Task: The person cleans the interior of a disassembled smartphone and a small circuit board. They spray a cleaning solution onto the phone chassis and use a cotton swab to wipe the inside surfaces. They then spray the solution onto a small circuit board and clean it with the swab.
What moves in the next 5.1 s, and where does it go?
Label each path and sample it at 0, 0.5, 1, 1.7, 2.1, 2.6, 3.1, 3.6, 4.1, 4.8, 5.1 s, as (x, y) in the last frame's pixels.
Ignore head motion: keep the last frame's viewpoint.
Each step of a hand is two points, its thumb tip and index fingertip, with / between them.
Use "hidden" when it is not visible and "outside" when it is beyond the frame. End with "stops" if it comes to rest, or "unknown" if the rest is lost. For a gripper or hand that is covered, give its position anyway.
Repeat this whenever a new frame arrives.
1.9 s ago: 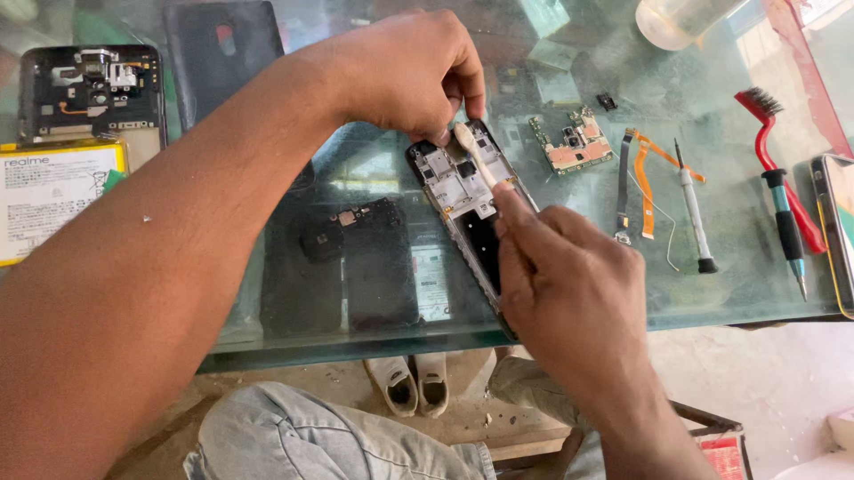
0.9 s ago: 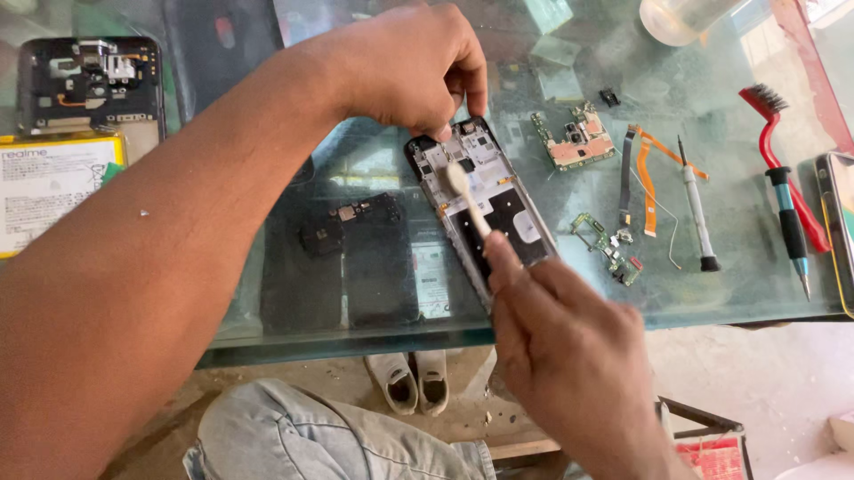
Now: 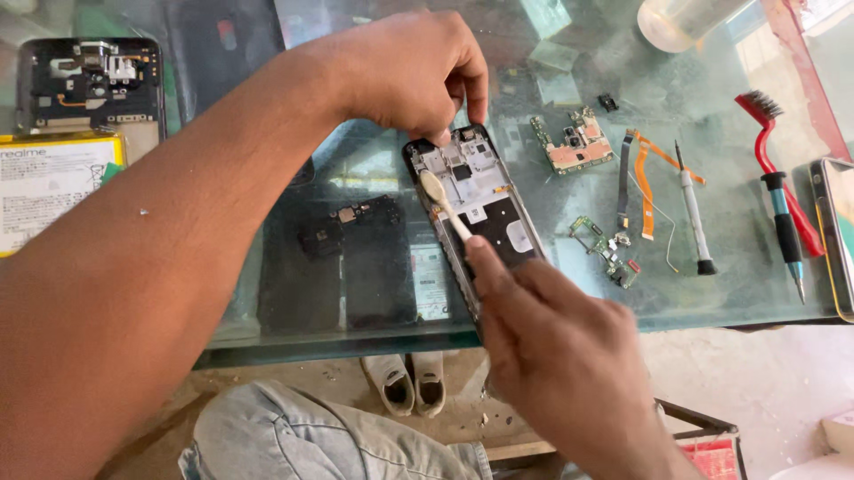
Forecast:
smartphone chassis frame: (480, 224) (477, 228) (473, 232) (465, 230) (466, 230) (479, 218) (478, 217) (461, 232) (461, 231) (464, 232) (457, 228)
white toothbrush with blue bristles: (464, 233) (518, 322) (591, 346) (518, 382) (562, 353) (580, 358) (533, 380) (563, 329) (540, 273) (540, 274) (499, 185)
left hand: (434, 133)/(468, 118) (423, 138)/(477, 128) (467, 143)/(478, 127) (445, 164)/(462, 133) (446, 162)/(460, 132) (452, 157)/(455, 132) (451, 155)/(457, 127) (440, 168)/(455, 137) (445, 161)/(458, 108) (444, 164)/(448, 112) (445, 160)/(447, 111)
right hand: (484, 284)/(471, 221) (560, 396)/(548, 345) (606, 396)/(618, 363) (549, 443)/(550, 391) (583, 421)/(593, 375) (605, 421)/(612, 386) (550, 437)/(547, 410) (590, 383)/(595, 341) (567, 342)/(565, 302) (556, 326)/(548, 281) (508, 230)/(501, 193)

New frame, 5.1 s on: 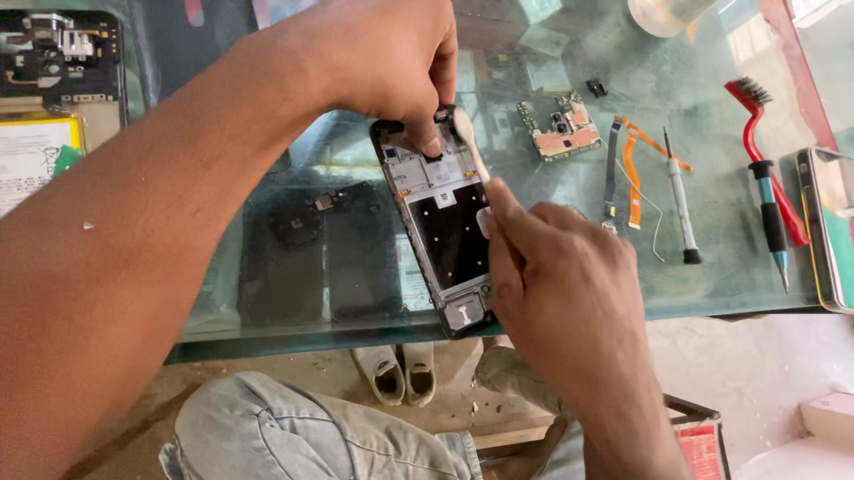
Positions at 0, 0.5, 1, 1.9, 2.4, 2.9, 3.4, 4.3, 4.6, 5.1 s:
smartphone chassis frame: (444, 221) (451, 219) (453, 218) (453, 221) (436, 227) (497, 182) (477, 180) (455, 177) (456, 183) (457, 185)
white toothbrush with blue bristles: (484, 177) (482, 167) (465, 194) (499, 261) (502, 294) (585, 442) (480, 461) (550, 458) (543, 461) (488, 456)
left hand: (432, 151)/(434, 99) (429, 143)/(436, 95) (431, 132)/(443, 90) (420, 144)/(425, 105) (436, 153)/(446, 102) (498, 90)/(525, 20) (458, 99)/(462, 45) (434, 75)/(435, 36) (454, 61)/(432, 40) (451, 69)/(404, 47)
right hand: (493, 224)/(487, 185) (497, 222)/(491, 183) (495, 252)/(487, 215) (515, 319)/(505, 270) (440, 321)/(533, 303) (483, 308)/(548, 390) (409, 327)/(484, 412) (465, 360)/(529, 437) (467, 358)/(528, 435) (422, 338)/(485, 416)

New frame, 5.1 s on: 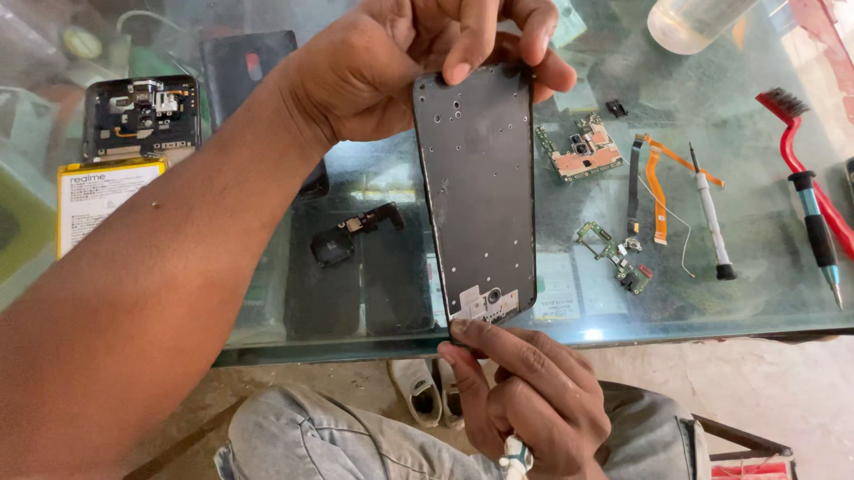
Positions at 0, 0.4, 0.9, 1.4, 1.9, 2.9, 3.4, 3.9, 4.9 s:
smartphone chassis frame: (479, 197) (492, 192) (497, 194) (494, 216) (484, 221) (483, 224) (487, 214) (476, 214) (475, 235)
white toothbrush with blue bristles: (515, 456) (554, 464) (681, 320) (556, 337) (502, 326) (581, 358) (535, 391) (538, 384) (534, 356)
left hand: (470, 97)/(427, 82) (465, 94)/(446, 74) (474, 115)/(489, 78) (472, 151)/(462, 110) (471, 159)/(458, 116) (479, 157)/(466, 117) (478, 150)/(466, 108) (466, 154)/(465, 107) (465, 170)/(465, 128)
right hand: (452, 342)/(512, 418) (472, 345)/(544, 427) (616, 332)/(654, 283) (581, 379)/(587, 345) (522, 372)/(528, 340) (587, 406)/(598, 376) (563, 428)/(573, 399) (546, 417)/(554, 410) (532, 389)/(547, 388)

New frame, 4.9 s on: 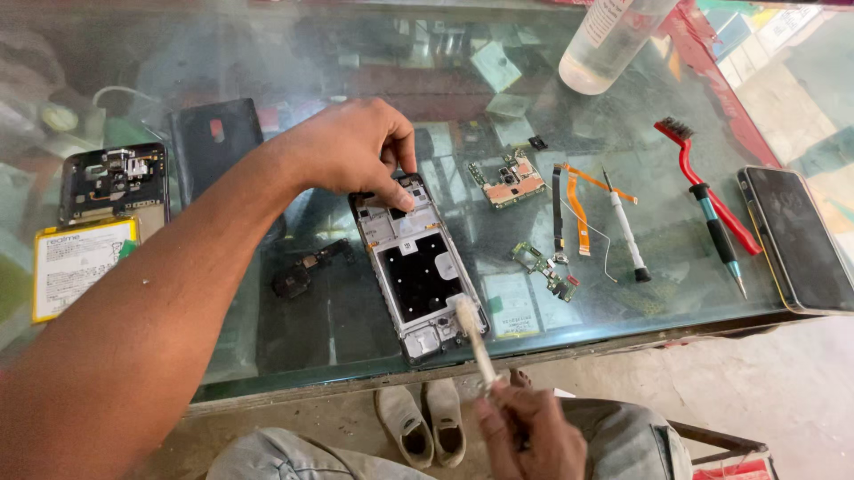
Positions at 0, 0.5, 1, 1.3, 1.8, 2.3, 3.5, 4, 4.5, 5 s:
smartphone chassis frame: (418, 267) (421, 263) (431, 259) (427, 253) (427, 252) (423, 255) (390, 262) (386, 262) (374, 256) (370, 255)
white toothbrush with blue bristles: (487, 373) (481, 387) (475, 417) (492, 406) (494, 385) (507, 384) (486, 356) (442, 387) (452, 381) (484, 366)
left hand: (401, 210)/(398, 173) (402, 207)/(400, 171) (410, 205)/(401, 165) (410, 201)/(399, 163) (409, 200)/(399, 159) (406, 199)/(399, 161) (385, 209)/(374, 167) (378, 207)/(366, 169) (378, 195)/(375, 159) (370, 195)/(368, 159)
right hand: (488, 405)/(502, 402) (488, 421)/(501, 410) (482, 466)/(489, 443) (506, 450)/(516, 402) (508, 434)/(509, 386) (511, 419)/(516, 379) (470, 423)/(479, 377) (470, 426)/(468, 377) (484, 427)/(487, 378) (483, 417)/(490, 369)

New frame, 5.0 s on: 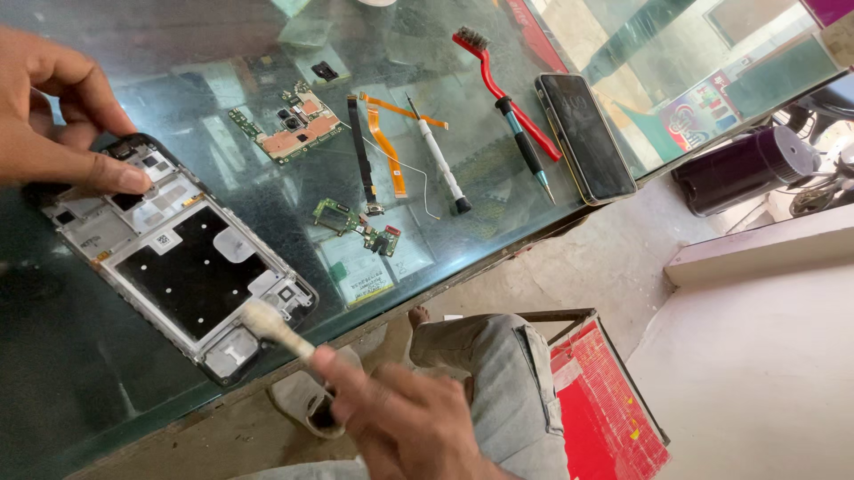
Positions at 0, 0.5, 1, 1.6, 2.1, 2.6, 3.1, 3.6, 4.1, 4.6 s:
smartphone chassis frame: (173, 257) (175, 254) (174, 258) (198, 249) (222, 246) (235, 248) (230, 246) (229, 244) (235, 242) (237, 232)
white toothbrush with blue bristles: (310, 355) (318, 337) (300, 342) (286, 368) (353, 311) (350, 311) (335, 327) (316, 350) (329, 361) (330, 315)
left hand: (137, 182)/(116, 133) (139, 180)/(116, 134) (135, 175)/(115, 137) (141, 190)/(110, 135) (159, 188)/(130, 132) (170, 188)/(138, 135) (164, 190)/(139, 134) (172, 183)/(141, 131) (173, 182)/(143, 130) (176, 177)/(139, 125)
right hand: (326, 410)/(311, 359) (343, 414)/(318, 364) (325, 411)/(307, 364) (335, 414)/(309, 368) (372, 376)/(357, 331) (365, 371)/(345, 329) (365, 377)/(348, 332) (364, 378)/(345, 330) (375, 381)/(353, 337) (360, 363)/(335, 316)

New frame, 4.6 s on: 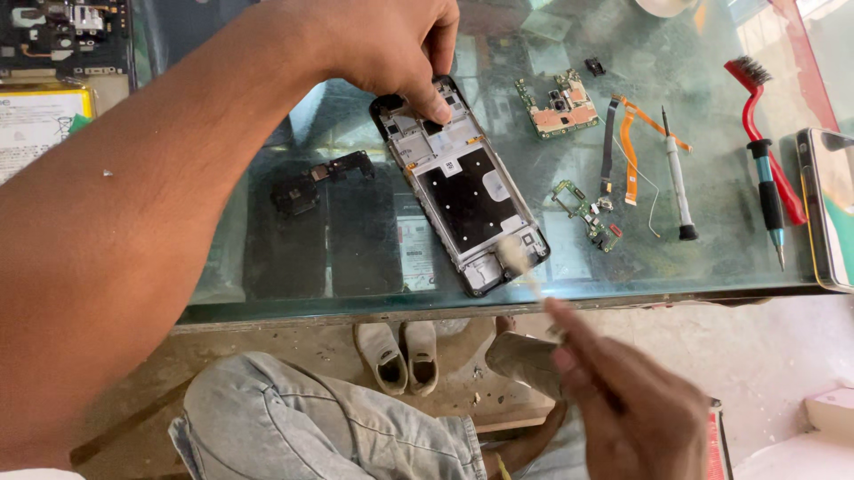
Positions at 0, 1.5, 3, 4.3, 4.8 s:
smartphone chassis frame: (459, 187) (455, 185) (448, 171) (468, 188) (465, 187)
white toothbrush with blue bristles: (542, 296) (484, 164) (413, 157) (484, 324) (462, 290)
left hand: (443, 121)/(434, 68) (438, 114)/(431, 71) (417, 96)/(434, 75) (427, 97)/(439, 75) (434, 94)/(443, 71)
right hand: (550, 352)/(549, 300) (509, 229)/(502, 180) (446, 224)/(436, 172) (509, 379)/(503, 324) (489, 367)/(484, 307)

